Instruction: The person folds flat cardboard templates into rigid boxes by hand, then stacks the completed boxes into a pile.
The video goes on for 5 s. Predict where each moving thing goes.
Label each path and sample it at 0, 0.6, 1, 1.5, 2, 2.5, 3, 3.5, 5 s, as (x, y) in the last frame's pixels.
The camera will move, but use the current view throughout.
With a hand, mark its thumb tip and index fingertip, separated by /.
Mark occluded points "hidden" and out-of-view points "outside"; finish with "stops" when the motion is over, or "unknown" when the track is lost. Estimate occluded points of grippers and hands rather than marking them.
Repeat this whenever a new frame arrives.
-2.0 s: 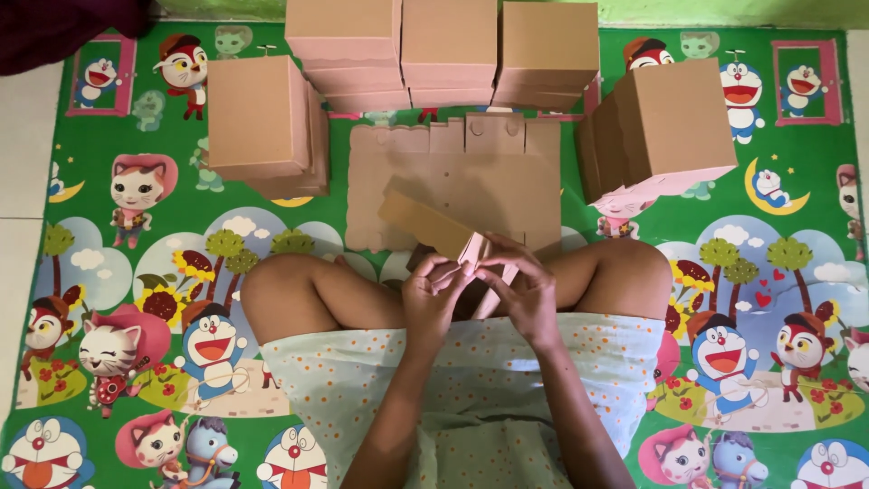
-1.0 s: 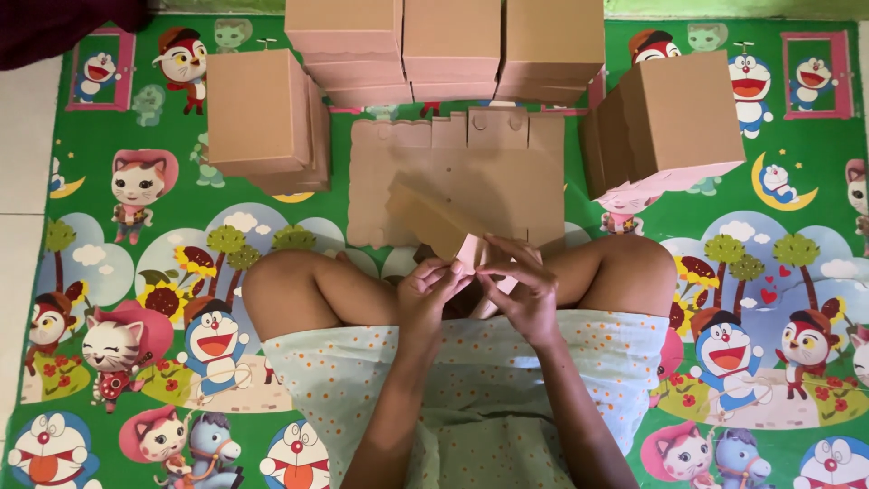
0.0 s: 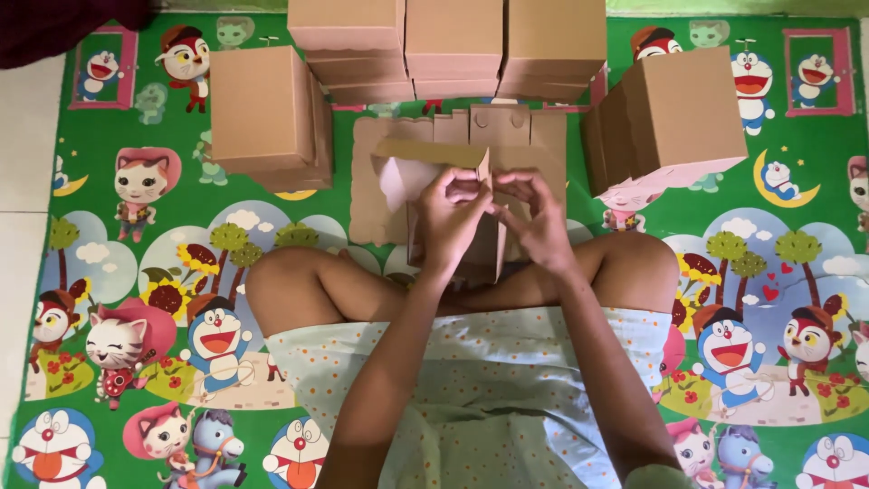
small brown cardboard box: (451, 211) (462, 202) (466, 200) (465, 216) (461, 222) (463, 201) (464, 221) (459, 231) (473, 207)
left hand: (489, 187)/(483, 173) (417, 172)/(398, 134) (413, 173)/(411, 132) (418, 215)/(413, 161) (408, 235)/(413, 195) (408, 171)/(419, 138) (418, 216)/(416, 182) (441, 269)/(431, 233) (440, 252)/(415, 208)
right hand: (488, 211)/(502, 181) (494, 187)/(515, 126) (526, 176)/(524, 128) (519, 215)/(513, 164) (513, 244)/(511, 205) (527, 186)/(519, 148) (517, 218)/(516, 188) (495, 279)/(495, 246) (515, 236)/(517, 216)

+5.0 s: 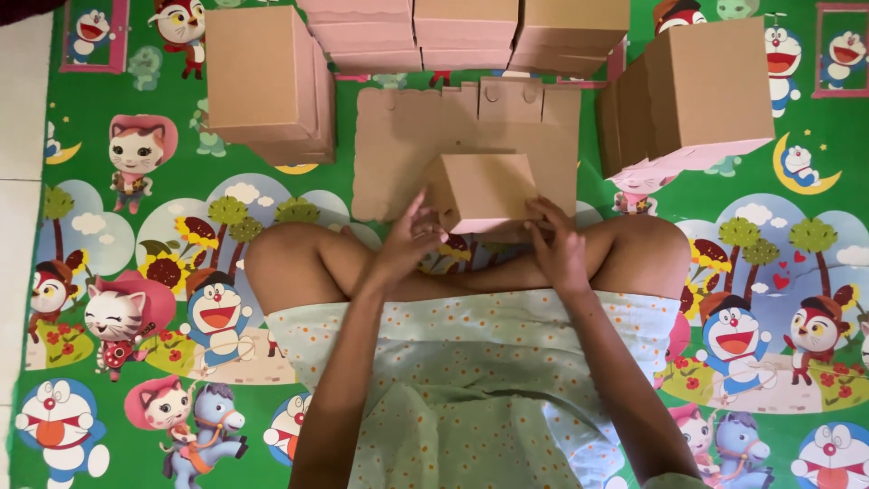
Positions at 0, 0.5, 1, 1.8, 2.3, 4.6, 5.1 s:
small brown cardboard box: (482, 193) (495, 185) (496, 181) (484, 184) (473, 196) outside outside
left hand: (447, 239)/(422, 193) (468, 225)/(458, 192) (467, 216)/(471, 189) (437, 237)/(435, 185) (436, 226)/(410, 192) (396, 203)/(410, 167) (413, 206)/(405, 165)
right hand: (525, 225)/(528, 203) (521, 224)/(525, 202) (512, 231)/(520, 196) (510, 226)/(509, 198) (513, 223)/(522, 203) (551, 119)/(577, 108) (535, 171)/(567, 156)

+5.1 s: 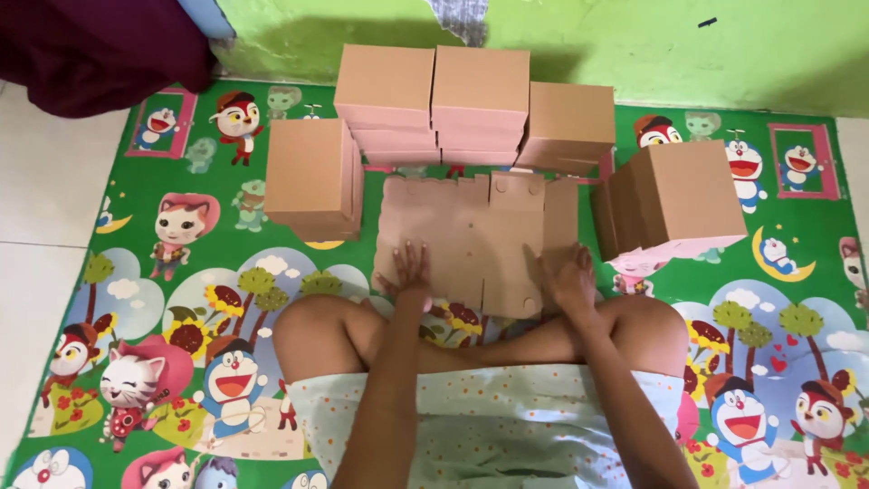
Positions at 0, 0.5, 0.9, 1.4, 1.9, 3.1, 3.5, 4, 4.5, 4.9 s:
flat die-cut cardboard template: (477, 244) (480, 253) (475, 246) (478, 243) (479, 250) (469, 232) (467, 240) (459, 243) (468, 251) (462, 260)
left hand: (426, 289)/(421, 251) (457, 144)/(430, 87) (440, 143)/(414, 94) (482, 234)/(476, 185) (483, 309)/(472, 261) (449, 297)/(454, 266) (464, 251)/(463, 248) (447, 265)/(438, 239) (447, 286)/(441, 240) (443, 298)/(441, 240)
right hand: (541, 263)/(568, 251) (514, 312)/(525, 281) (507, 308)/(519, 275) (512, 305)/(513, 273) (534, 221)/(529, 199) (471, 238)/(475, 235) (473, 235)/(479, 221) (506, 300)/(500, 277) (502, 273)/(488, 258) (501, 232)/(492, 214)

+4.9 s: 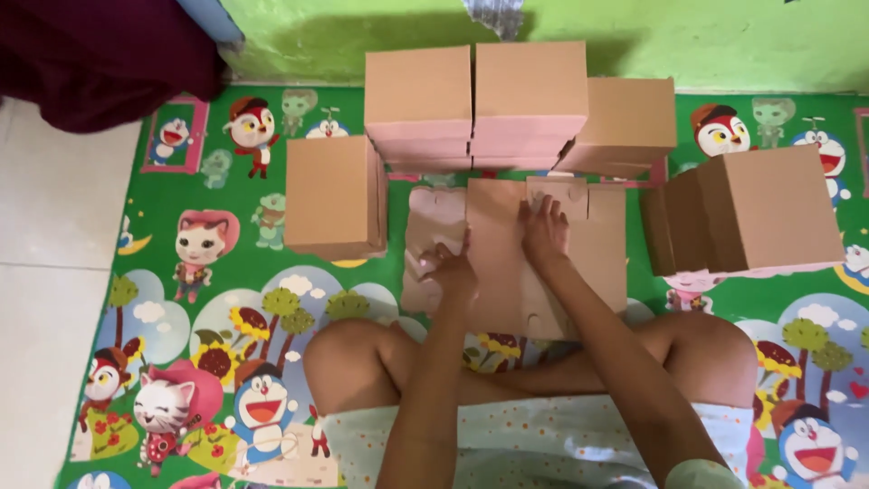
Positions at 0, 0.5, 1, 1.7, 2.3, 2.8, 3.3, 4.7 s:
left hand: (473, 296)/(468, 234) (462, 271)/(461, 256) (475, 279)/(466, 268) (446, 269)/(434, 250) (454, 296)/(432, 262) (431, 247)/(445, 214) (429, 255)/(431, 229) (523, 222)/(510, 192)
right hand: (534, 225)/(523, 205) (524, 296)/(506, 262) (515, 290)/(503, 254) (566, 297)/(563, 266) (565, 291)/(557, 260) (554, 317)/(555, 266) (556, 316)/(557, 261) (561, 297)/(543, 247)

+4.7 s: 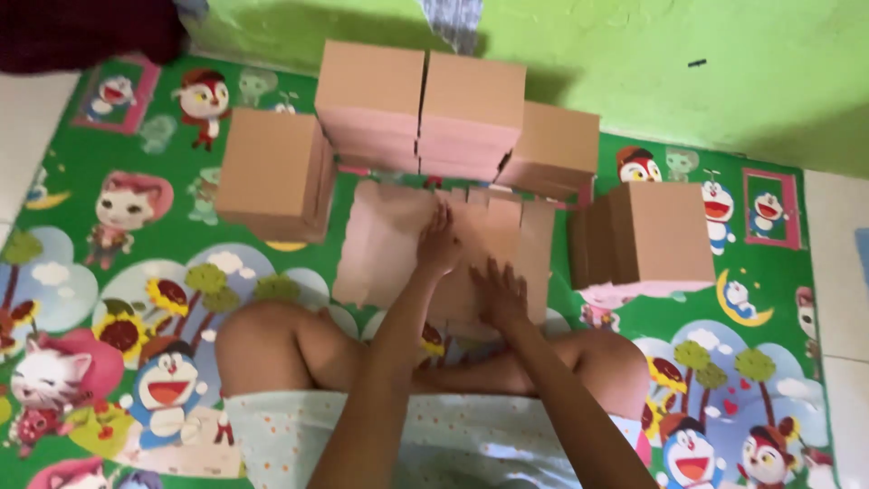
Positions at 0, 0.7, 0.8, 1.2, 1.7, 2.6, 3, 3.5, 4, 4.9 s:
left hand: (457, 236)/(448, 206) (450, 325)/(434, 278) (450, 333)/(435, 282) (428, 337)/(436, 281) (427, 286)/(425, 271) (461, 324)/(481, 282) (484, 295)/(467, 289) (462, 273)/(474, 249) (430, 286)/(451, 265) (430, 286)/(454, 267)
right hand: (483, 312)/(472, 262) (480, 315)/(469, 262) (481, 315)/(470, 262) (482, 311)/(476, 267) (486, 306)/(508, 295) (535, 303)/(535, 306) (543, 293)/(540, 298) (508, 302)/(517, 279) (493, 314)/(501, 278) (472, 331)/(472, 278)

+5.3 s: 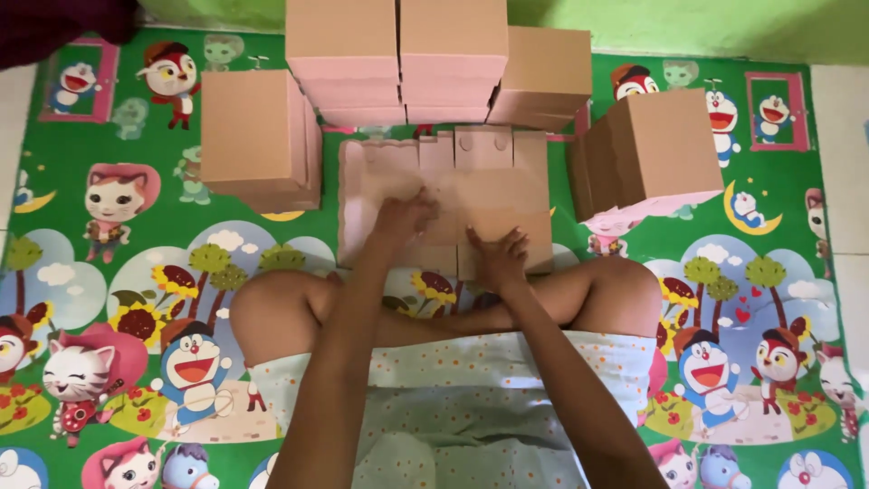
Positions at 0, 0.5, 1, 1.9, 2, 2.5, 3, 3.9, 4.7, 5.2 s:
left hand: (428, 234)/(442, 204) (437, 218)/(449, 201) (403, 246)/(439, 211) (396, 230)/(410, 207) (396, 231)/(408, 207) (395, 234)/(409, 210) (399, 231)/(410, 201) (354, 243)/(370, 221) (367, 212)/(366, 220) (425, 204)/(420, 199)
right hand: (482, 276)/(473, 223) (476, 258)/(471, 224) (460, 261)/(436, 229) (442, 283)/(426, 242) (438, 280)/(422, 240) (427, 271)/(416, 235) (425, 263)/(401, 228) (419, 271)/(405, 239) (368, 251)/(353, 227) (493, 216)/(487, 199)

